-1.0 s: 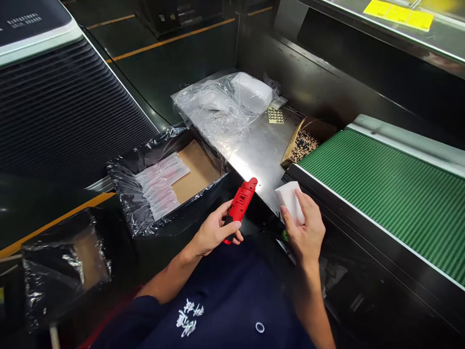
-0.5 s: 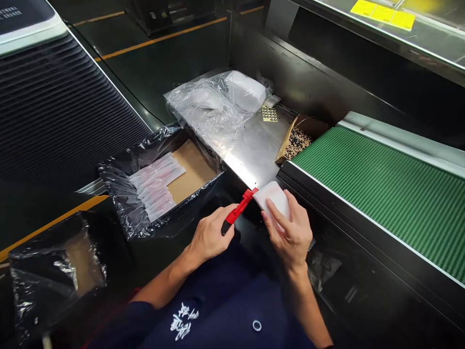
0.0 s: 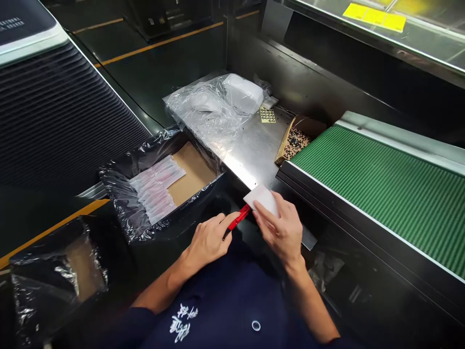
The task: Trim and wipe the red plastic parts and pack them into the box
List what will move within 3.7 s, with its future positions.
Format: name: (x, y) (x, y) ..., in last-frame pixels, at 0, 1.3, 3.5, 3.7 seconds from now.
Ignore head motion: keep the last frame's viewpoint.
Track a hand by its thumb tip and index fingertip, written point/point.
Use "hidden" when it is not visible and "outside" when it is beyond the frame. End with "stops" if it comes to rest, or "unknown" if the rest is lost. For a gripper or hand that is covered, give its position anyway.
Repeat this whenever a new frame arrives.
red plastic part with black end: (238, 218) (202, 154) (231, 227) (226, 229)
white wiping pad: (262, 201) (259, 133) stops
green-handled trimming knife: hidden (280, 227) (251, 259) (251, 266)
left hand: (225, 230)/(238, 213) (200, 152)/(205, 158) (229, 228)/(228, 229) (228, 229)/(227, 230)
right hand: (261, 209)/(257, 200) (261, 237)/(264, 233) (247, 269)/(256, 271) (253, 272)/(257, 270)

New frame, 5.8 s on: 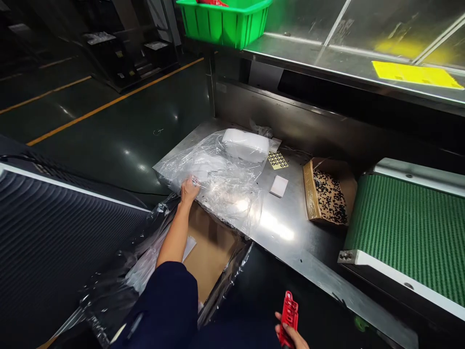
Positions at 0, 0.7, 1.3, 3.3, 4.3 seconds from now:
red plastic part with black end: hidden (293, 292) (332, 325) outside outside
white protective sleeve: hidden (256, 257) (283, 294) outside outside
left hand: (196, 182)/(196, 178) (244, 268)/(245, 262) (270, 303)/(255, 279) outside outside

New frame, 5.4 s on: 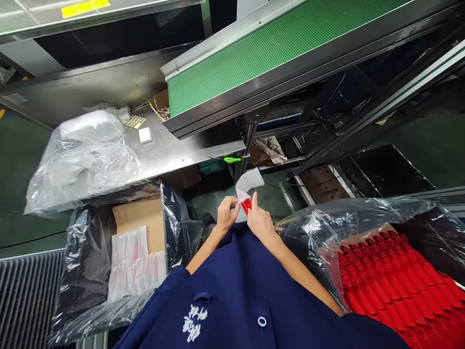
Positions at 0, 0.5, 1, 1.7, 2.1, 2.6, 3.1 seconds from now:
red plastic part with black end: (247, 206) (251, 224) (254, 224) (259, 225) (255, 219) (251, 224) hidden
white protective sleeve: (248, 186) (245, 200) (244, 221) (257, 231) (255, 232) (246, 228) (235, 233)
left hand: (237, 204)/(239, 204) (239, 215)/(242, 213) (243, 237)/(242, 240) (245, 232)/(245, 228) (254, 231)/(253, 231) (239, 231)/(237, 230) (229, 223)/(228, 227)
right hand: (250, 212)/(254, 196) (249, 211)/(244, 215) unknown

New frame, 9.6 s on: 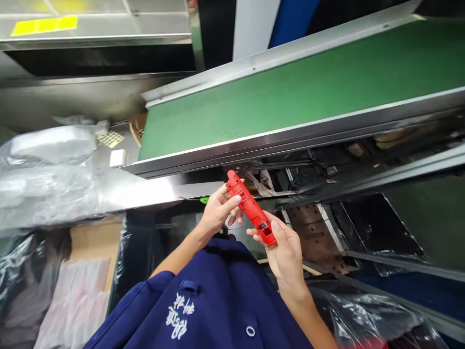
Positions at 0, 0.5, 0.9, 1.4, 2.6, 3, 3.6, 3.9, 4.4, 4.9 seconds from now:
red plastic part: (251, 207) (182, 208) (162, 215) (164, 216) (177, 228) (179, 226) (169, 225) (174, 223) (177, 220) (178, 219)
left hand: (242, 198)/(243, 179) (163, 197)/(182, 183) (143, 198)/(162, 198) (140, 202)/(161, 200) (150, 208)/(179, 191) (150, 206)/(178, 190) (148, 205)/(174, 191) (148, 207)/(173, 188) (144, 203)/(172, 187) (145, 202)/(172, 185)
right hand: (270, 220)/(257, 214) (196, 225)/(194, 213) (168, 240)/(176, 216) (164, 252)/(178, 218) (179, 256)/(173, 253) (187, 249)/(172, 245) (191, 243)/(181, 223) (184, 248)/(191, 228) (194, 233)/(174, 247) (196, 229)/(174, 246)

